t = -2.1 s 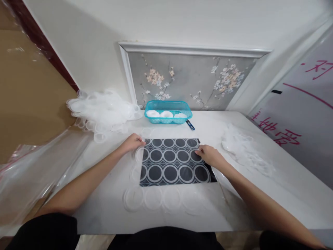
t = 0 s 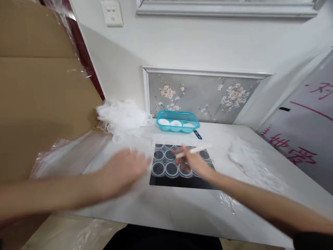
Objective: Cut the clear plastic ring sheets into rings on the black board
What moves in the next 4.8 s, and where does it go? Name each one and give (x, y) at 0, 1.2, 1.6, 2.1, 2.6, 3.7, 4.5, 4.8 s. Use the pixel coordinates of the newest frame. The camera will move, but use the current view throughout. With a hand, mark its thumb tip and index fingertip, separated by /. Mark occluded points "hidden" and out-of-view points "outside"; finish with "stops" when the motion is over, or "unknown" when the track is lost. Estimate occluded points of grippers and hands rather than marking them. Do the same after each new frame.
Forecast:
clear plastic ring sheet: (177, 157) (181, 156) stops
white-handled craft knife: (191, 151) (175, 174) (214, 151) (193, 170) (189, 188) (207, 174) stops
left hand: (146, 182)/(148, 175) (157, 183)/(158, 177) (157, 183)/(157, 178) (171, 196)/(171, 177) (174, 194)/(171, 176) (186, 195)/(184, 177) (187, 198)/(186, 178) (188, 201)/(187, 179)
right hand: (177, 152)/(171, 159) (160, 174)/(158, 176) (189, 143)/(184, 141) (174, 171)/(172, 172) (173, 176)/(170, 176) (188, 170)/(185, 171) stops

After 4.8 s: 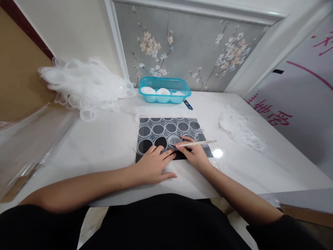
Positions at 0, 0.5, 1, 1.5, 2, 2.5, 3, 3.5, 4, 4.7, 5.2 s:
white-handled craft knife: (195, 144) (206, 129) (207, 140) (208, 139) (208, 138) (247, 133) (245, 141) (220, 135) (210, 137) (219, 136) (208, 141)
left hand: (177, 176)/(176, 154) (177, 179)/(174, 153) (191, 170)/(187, 148) (190, 168)/(187, 148) (191, 166)/(188, 149) (194, 173)/(189, 151) (205, 162)/(199, 143) (203, 161)/(199, 143) (208, 165)/(201, 143) (153, 161)/(147, 154) (144, 162)/(133, 162)
right hand: (177, 146)/(174, 146) (194, 124)/(188, 124) (192, 138)/(188, 140) (191, 140)/(188, 141) (192, 141)/(187, 143) (224, 122)/(218, 123) (222, 130)/(216, 128) (205, 136)/(200, 139) (207, 138)/(200, 136) (214, 137)/(211, 140) (204, 151)/(205, 154)

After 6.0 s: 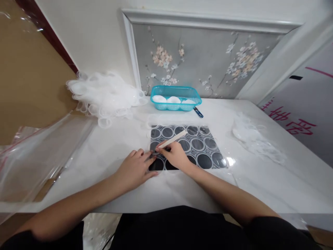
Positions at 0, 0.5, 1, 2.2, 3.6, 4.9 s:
white-handled craft knife: (172, 140) (169, 147) (188, 144) (215, 139) (206, 133) (243, 128)
left hand: (157, 172)/(156, 158) (160, 176)/(155, 156) (162, 169)/(154, 155) (169, 173)/(166, 158) (184, 172)/(179, 152) (187, 173)/(181, 151)
right hand: (157, 149)/(156, 150) (156, 153)/(154, 155) (174, 141)/(171, 143) (206, 130)/(201, 130) (202, 130)/(196, 129) (224, 128)/(217, 128)

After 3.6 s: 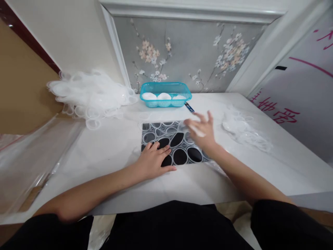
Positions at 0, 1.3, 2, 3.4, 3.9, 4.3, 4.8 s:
white-handled craft knife: (196, 129) (230, 121) (239, 134) (225, 143) (261, 117) (223, 119) (199, 116)
left hand: (176, 169)/(171, 150) (178, 169)/(173, 148) (199, 171)/(194, 155) (208, 171)/(200, 152) (212, 177)/(203, 153) (152, 122)/(145, 114) (143, 118)/(141, 117)
right hand: (191, 126)/(185, 126) (212, 123)/(207, 123) (216, 128)/(212, 129) (207, 146)/(203, 151) (248, 115)/(242, 115) (215, 121)/(213, 121) (191, 114)/(194, 115)

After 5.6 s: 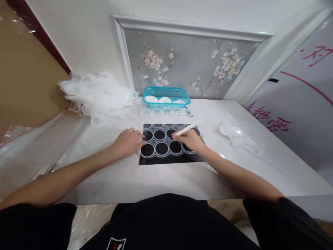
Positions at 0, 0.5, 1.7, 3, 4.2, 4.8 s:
white-handled craft knife: (186, 128) (162, 144) (162, 161) (181, 145) (209, 122) (187, 132)
left hand: (145, 141)/(143, 139) (140, 165)/(145, 161) (145, 166)/(144, 163) (164, 181)/(161, 163) (161, 175)/(160, 164) (165, 141)/(166, 140)
right hand: (173, 136)/(172, 135) (148, 153)/(147, 155) (149, 159)/(146, 161) (163, 153)/(162, 154) (184, 124)/(182, 125) (171, 136)/(169, 137)

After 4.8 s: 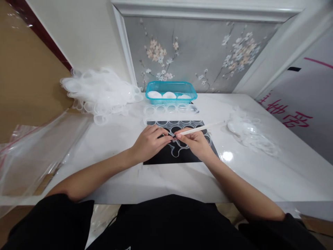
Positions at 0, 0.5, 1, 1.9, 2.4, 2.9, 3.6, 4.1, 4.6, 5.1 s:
white-handled craft knife: (195, 130) (195, 130) (216, 116) (213, 120) (205, 124) (188, 133) (188, 140) (230, 119) (208, 139) (203, 139)
left hand: (170, 140)/(171, 139) (169, 142)/(168, 143) (165, 148)/(160, 138) (165, 149)/(156, 150) (151, 154)/(152, 146) (175, 171)/(171, 151) (176, 171)/(173, 149) (175, 177)/(173, 151) (191, 172)/(186, 150) (190, 171)/(186, 150)
right hand: (176, 135)/(175, 136) (179, 130)/(175, 133) (198, 114)/(195, 116) (198, 123)/(195, 122) (188, 130)/(186, 129) (174, 142)/(172, 142) (174, 145)/(171, 146) (206, 115)/(201, 118) (191, 139)/(189, 140) (188, 143)/(186, 144)

